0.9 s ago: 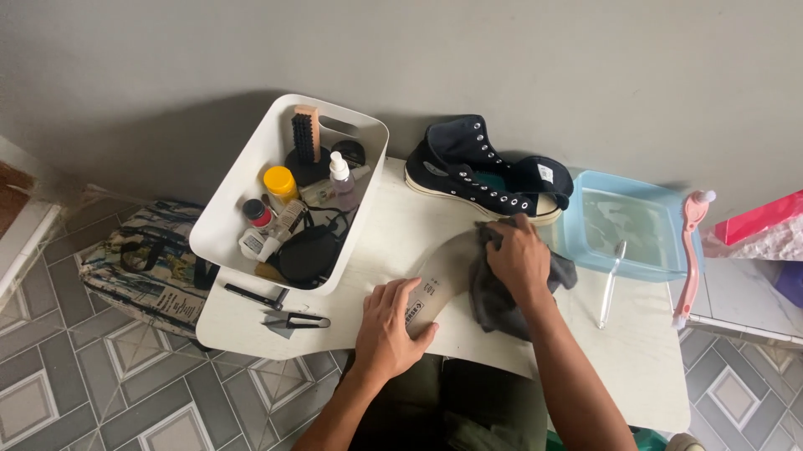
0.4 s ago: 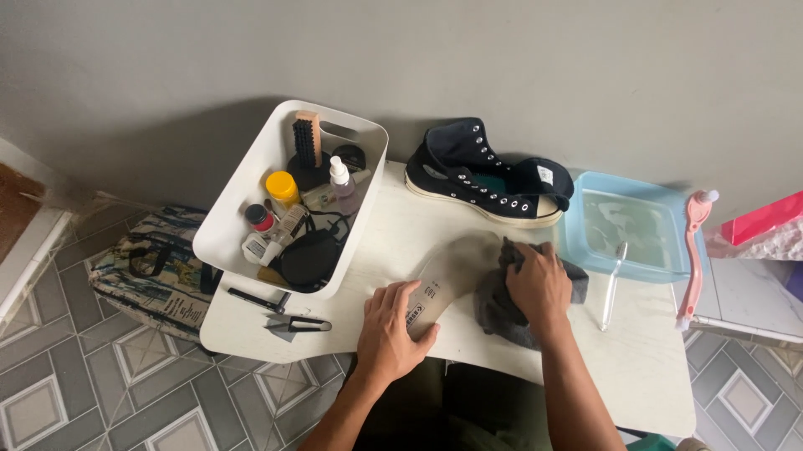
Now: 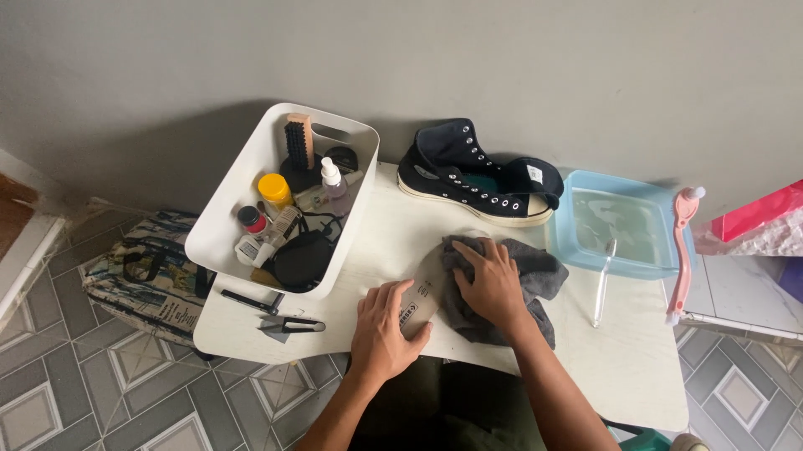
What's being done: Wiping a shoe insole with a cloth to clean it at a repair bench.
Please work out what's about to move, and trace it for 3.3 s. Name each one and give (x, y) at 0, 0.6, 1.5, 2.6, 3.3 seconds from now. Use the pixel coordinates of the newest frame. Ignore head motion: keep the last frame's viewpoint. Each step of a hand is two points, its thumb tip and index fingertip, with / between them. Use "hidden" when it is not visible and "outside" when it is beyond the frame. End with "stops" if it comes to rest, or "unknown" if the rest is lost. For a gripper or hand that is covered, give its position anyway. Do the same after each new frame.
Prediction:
beige shoe insole: (434, 278) (430, 268) (425, 271) (453, 270) (451, 267)
dark gray cloth: (506, 288) (525, 326) (515, 292) (519, 302) (512, 294)
left hand: (430, 325)/(412, 284) (418, 320)/(402, 281) (423, 316)/(400, 275) (404, 322)/(446, 303) (410, 336)/(431, 296)
right hand: (460, 269)/(460, 238) (505, 296)/(503, 277) (452, 269)/(445, 246) (492, 245)/(499, 225) (493, 243)/(494, 227)

